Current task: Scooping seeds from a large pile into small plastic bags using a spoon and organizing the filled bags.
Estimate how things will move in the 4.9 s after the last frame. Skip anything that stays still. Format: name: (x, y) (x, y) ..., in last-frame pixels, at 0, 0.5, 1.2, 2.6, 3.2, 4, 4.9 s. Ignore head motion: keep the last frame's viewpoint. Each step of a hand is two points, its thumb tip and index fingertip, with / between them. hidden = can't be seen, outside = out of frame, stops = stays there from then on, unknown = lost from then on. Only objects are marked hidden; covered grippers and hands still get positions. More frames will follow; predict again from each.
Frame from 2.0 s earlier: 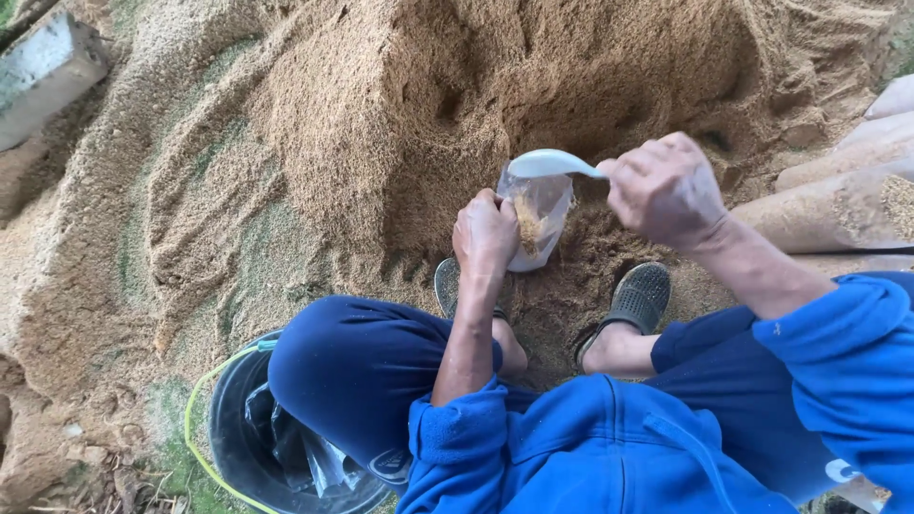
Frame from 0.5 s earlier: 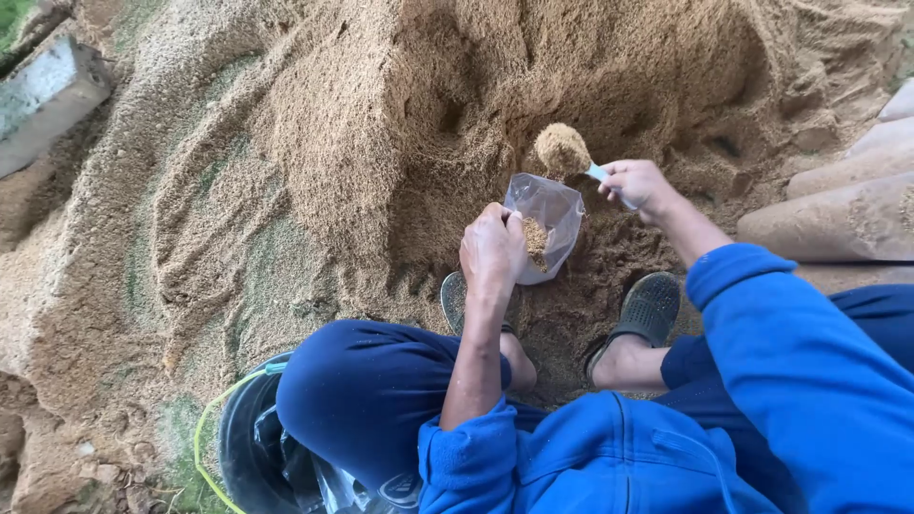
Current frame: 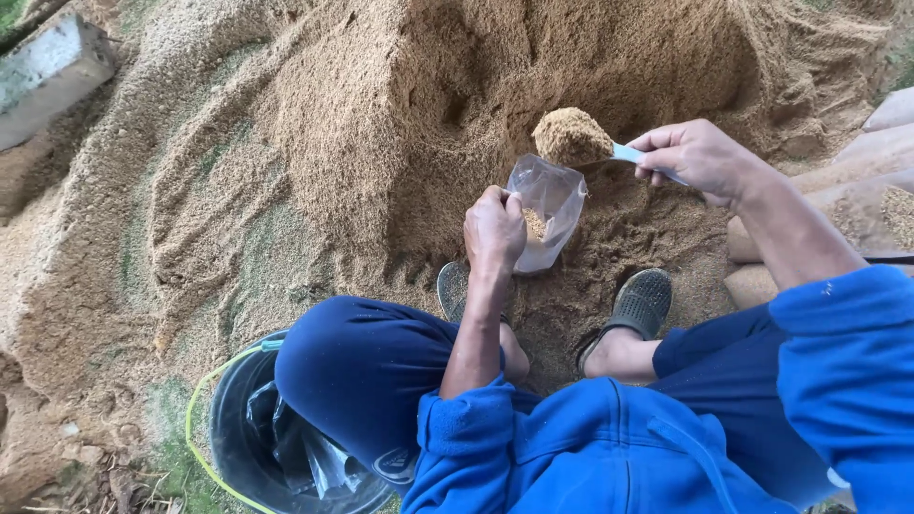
white plastic spoon: (600, 146) (587, 143) (603, 227) (569, 187) (589, 155) (582, 140) (606, 164)
clear plastic bag of seeds: (544, 214) (544, 213) (543, 207) (524, 214) stops
right hand: (645, 162)/(624, 156) (641, 156)/(643, 158) (594, 260)/(595, 256) (579, 209)/(573, 201) (621, 185)/(606, 170) (568, 191)/(578, 170) (634, 177)/(610, 196)

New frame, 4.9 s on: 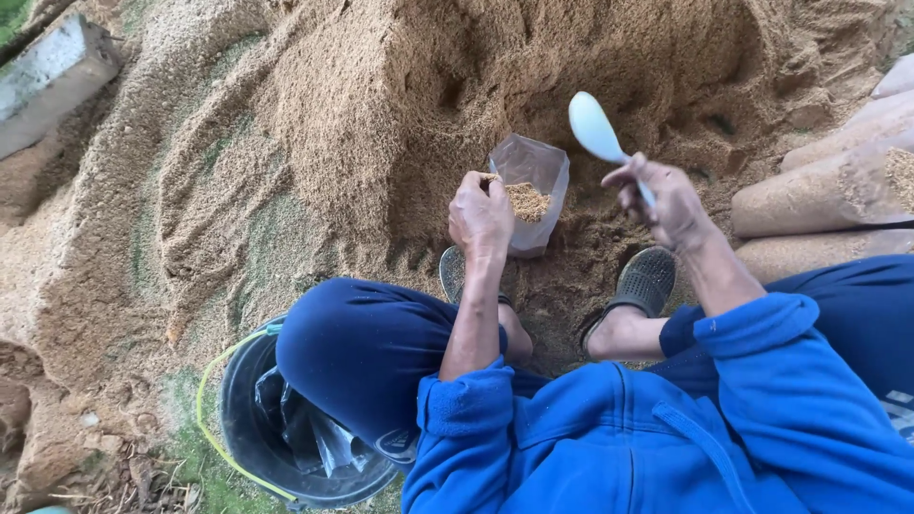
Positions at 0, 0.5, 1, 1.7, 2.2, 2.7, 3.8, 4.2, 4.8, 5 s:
white plastic spoon: (604, 143) (606, 174) (539, 170) (572, 119) (545, 159) (609, 119) (547, 151) (591, 105) (547, 151) (561, 123)
right hand: (632, 155)/(609, 176) (611, 195)/(608, 199) (545, 185)/(539, 190) (596, 132)/(592, 130) (585, 173)/(583, 180) (625, 145)/(619, 144) (564, 166)/(558, 155) (621, 122)/(612, 106) (599, 161)/(579, 158) (613, 138)/(610, 138)

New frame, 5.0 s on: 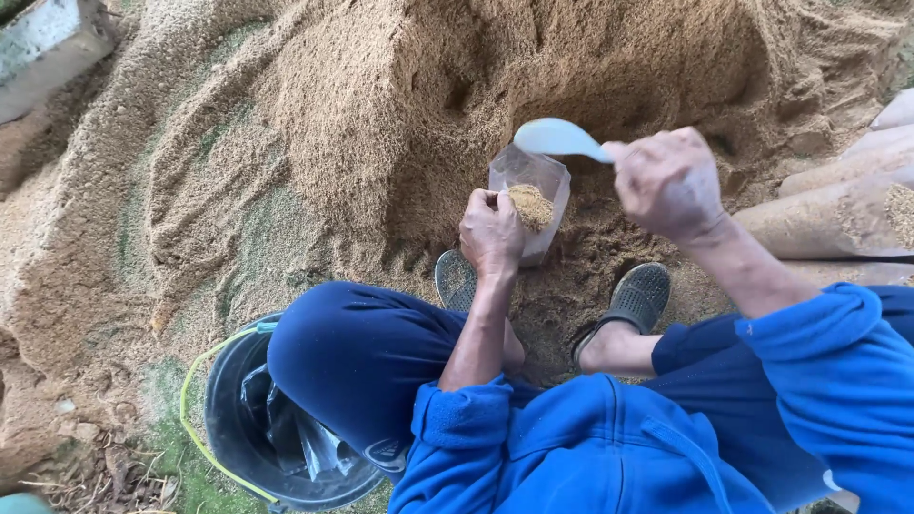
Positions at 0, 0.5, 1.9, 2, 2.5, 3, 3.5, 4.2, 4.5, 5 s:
white plastic spoon: (571, 140) (626, 175) (598, 142) (601, 135) (558, 168) (641, 173) (567, 162) (578, 147) (603, 130) (563, 179)
left hand: (505, 197)/(506, 204) (512, 210)/(502, 219) (496, 201)/(493, 211) (497, 202)/(495, 211) (500, 206)/(497, 211) (509, 211)/(503, 219) (516, 211)/(508, 225) (500, 207)/(500, 216) (503, 201)/(503, 208) (512, 208)/(513, 212)
right hand: (623, 159)/(620, 158) (639, 200)/(633, 191) (623, 163)/(614, 147) (629, 157)/(620, 140) (598, 193)/(599, 189) (655, 198)/(650, 192) (571, 184)/(565, 175) (600, 167)/(594, 151) (636, 154)/(625, 132) (609, 201)/(597, 195)

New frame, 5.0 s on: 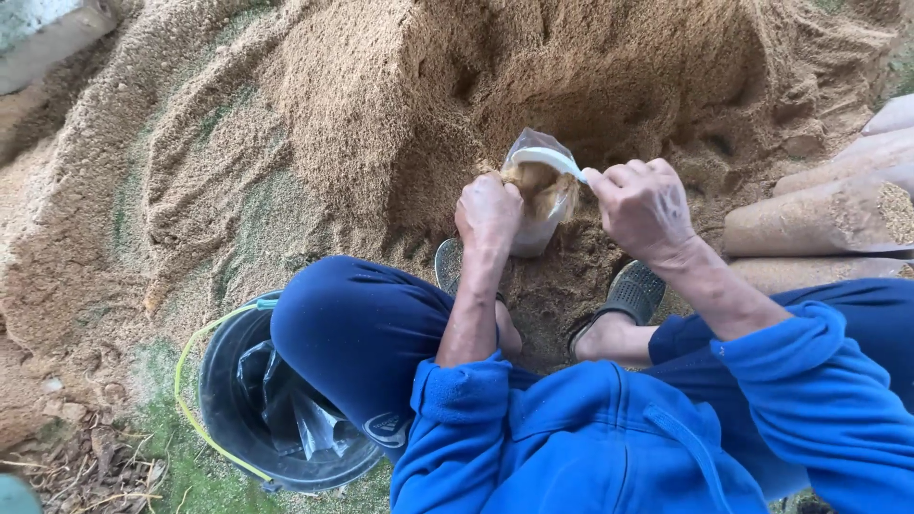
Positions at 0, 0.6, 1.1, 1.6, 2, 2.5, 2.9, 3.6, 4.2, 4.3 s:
white plastic spoon: (557, 160) (562, 197) (593, 161) (620, 155) (554, 164) (535, 162) (588, 130) (580, 154) (621, 111) (612, 132)
left hand: (505, 190)/(505, 196) (518, 206)/(519, 212) (502, 208)/(499, 216) (527, 222)/(512, 224) (514, 214)/(513, 225) (519, 210)/(511, 224) (509, 193)/(510, 202) (507, 192)/(508, 203) (518, 196)/(510, 211) (523, 206)/(519, 218)
right hand: (601, 182)/(589, 176) (596, 207)/(600, 209) (644, 164)/(633, 165) (638, 178)/(634, 165) (554, 188)/(555, 175) (549, 176)/(548, 165) (616, 149)/(612, 128) (633, 171)/(620, 162) (659, 131)/(651, 116) (641, 157)/(637, 142)

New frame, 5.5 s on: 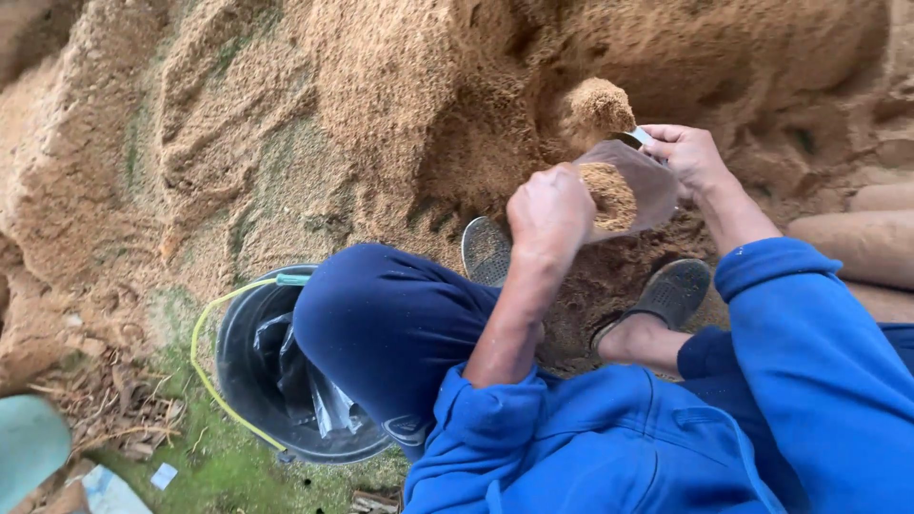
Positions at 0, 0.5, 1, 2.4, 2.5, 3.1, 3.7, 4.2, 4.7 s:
white plastic spoon: (621, 128) (706, 119) (673, 164) (738, 101) (750, 126) (683, 126) (602, 150) (662, 101) (678, 158)
left hand: (570, 192)/(572, 200) (564, 183)/(561, 191) (570, 183)/(569, 193) (551, 201)/(547, 202) (562, 202)/(548, 205) (581, 192)/(562, 206) (575, 198)/(562, 210) (566, 192)/(553, 199) (560, 183)/(552, 196)
right hand: (648, 141)/(645, 126) (751, 147)/(740, 120) (749, 182)/(726, 169) (750, 140)/(755, 123) (749, 165)/(752, 152) (675, 138)/(684, 126) (605, 158)/(606, 143) (692, 129)/(689, 103) (725, 180)/(707, 164)

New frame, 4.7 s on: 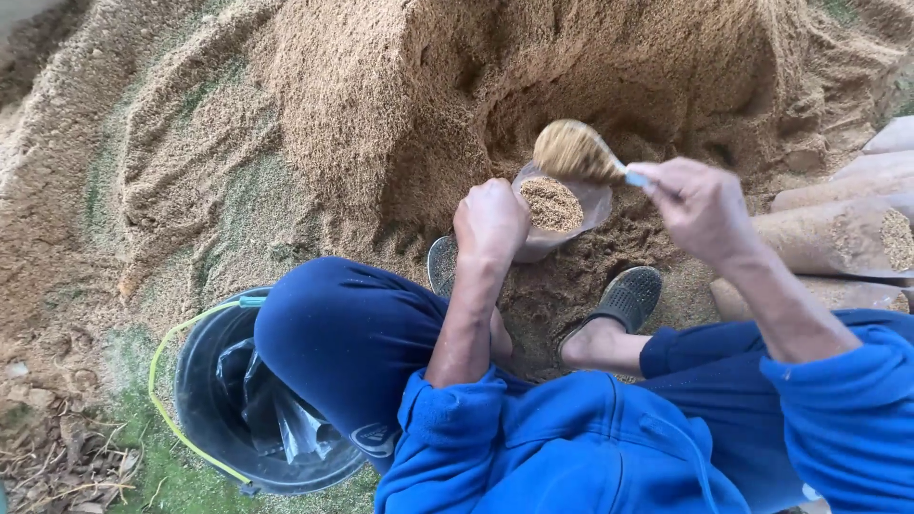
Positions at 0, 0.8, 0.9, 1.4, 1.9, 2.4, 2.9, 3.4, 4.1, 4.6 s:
white plastic spoon: (607, 167) (568, 190) (564, 208) (615, 122) (578, 138) (544, 155) (601, 116) (599, 148) (606, 141) (582, 168)
small thin twig: hidden hidden hidden hidden hidden hidden (531, 112) (529, 126) (526, 150) (462, 84)
left hand: (508, 197)/(504, 211) (511, 206)/(507, 208) (515, 205)/(510, 208) (529, 206)/(526, 213) (525, 201)/(518, 217) (520, 203)/(512, 215) (515, 191)/(504, 198) (538, 159)/(514, 126) (508, 161)/(511, 152) (440, 114)/(442, 97)
right hand: (649, 184)/(631, 170) (616, 207)/(611, 210) (608, 220)/(601, 218) (641, 150)/(640, 137) (583, 161)/(582, 149) (558, 167)/(556, 155) (630, 131)/(626, 110) (637, 165)/(629, 141) (650, 160)/(641, 138) (635, 181)/(619, 174)

